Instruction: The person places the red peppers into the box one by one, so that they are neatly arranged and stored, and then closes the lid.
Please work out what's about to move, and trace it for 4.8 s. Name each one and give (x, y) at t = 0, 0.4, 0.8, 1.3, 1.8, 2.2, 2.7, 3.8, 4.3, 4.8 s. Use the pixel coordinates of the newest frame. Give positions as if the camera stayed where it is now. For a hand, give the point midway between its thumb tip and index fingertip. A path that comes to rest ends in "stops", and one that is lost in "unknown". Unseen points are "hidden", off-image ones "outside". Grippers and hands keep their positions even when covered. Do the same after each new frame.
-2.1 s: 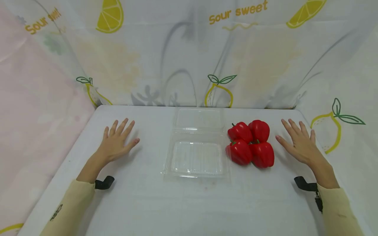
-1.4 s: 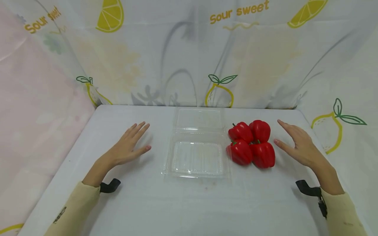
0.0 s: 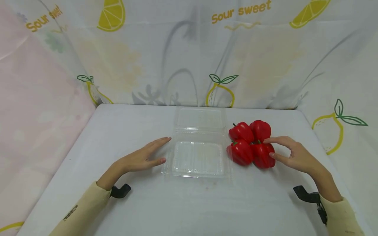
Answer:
red bell pepper: (263, 155) (263, 155) (264, 155) (266, 155) (267, 153) (267, 153) (268, 154) (257, 142) (246, 141) (232, 141)
right hand: (265, 150) (264, 150) (265, 151) (267, 151) (268, 154) (268, 154) (270, 154) (261, 143) (249, 142) (233, 142)

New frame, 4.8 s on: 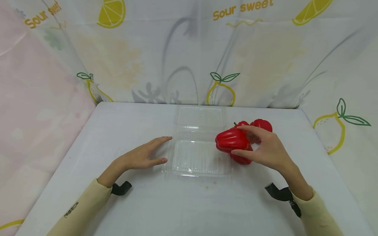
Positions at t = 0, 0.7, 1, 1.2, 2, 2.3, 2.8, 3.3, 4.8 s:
red bell pepper: (232, 140) (210, 148) (205, 150) (200, 152) (188, 158) (186, 159) stops
right hand: (234, 141) (211, 149) (205, 151) (201, 153) (188, 160) (185, 161) (185, 160) (183, 161) (198, 155)

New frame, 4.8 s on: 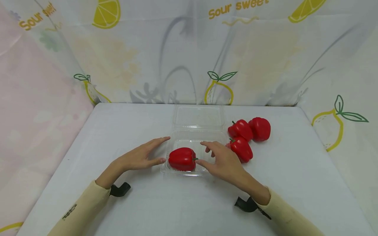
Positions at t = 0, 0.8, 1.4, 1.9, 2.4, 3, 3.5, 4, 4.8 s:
right hand: (196, 154) (218, 146) (229, 143) (234, 144) (236, 146) (237, 146) (239, 147) stops

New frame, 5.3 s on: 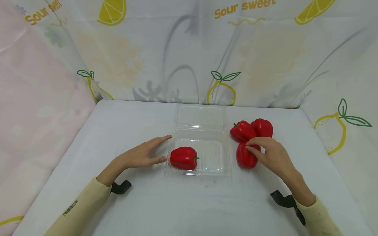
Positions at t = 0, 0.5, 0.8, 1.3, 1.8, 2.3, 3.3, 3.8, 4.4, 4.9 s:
red bell pepper: (247, 155) (247, 153) (243, 153) (243, 153) (244, 153) (248, 149) (237, 144) (228, 145) (217, 148) (213, 154)
right hand: (245, 149) (246, 154) (248, 155) (248, 154) (249, 154) (254, 151) (242, 146) (233, 146) (222, 150) (216, 156)

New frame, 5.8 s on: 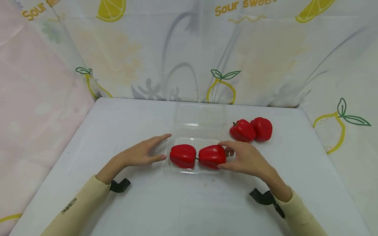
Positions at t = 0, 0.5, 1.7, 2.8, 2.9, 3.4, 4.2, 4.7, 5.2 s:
right hand: (216, 158) (215, 160) (217, 158) (246, 133) (248, 131) (254, 126) (259, 128) stops

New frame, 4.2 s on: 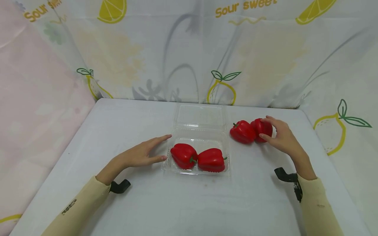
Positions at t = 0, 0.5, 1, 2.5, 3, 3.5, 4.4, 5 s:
red bell pepper: (262, 130) (263, 131) (264, 132) (266, 137) (269, 137) (274, 132) (249, 125) (233, 125)
right hand: (259, 129) (260, 129) (261, 129) (267, 137) (270, 137) (275, 133) (252, 125) (235, 125)

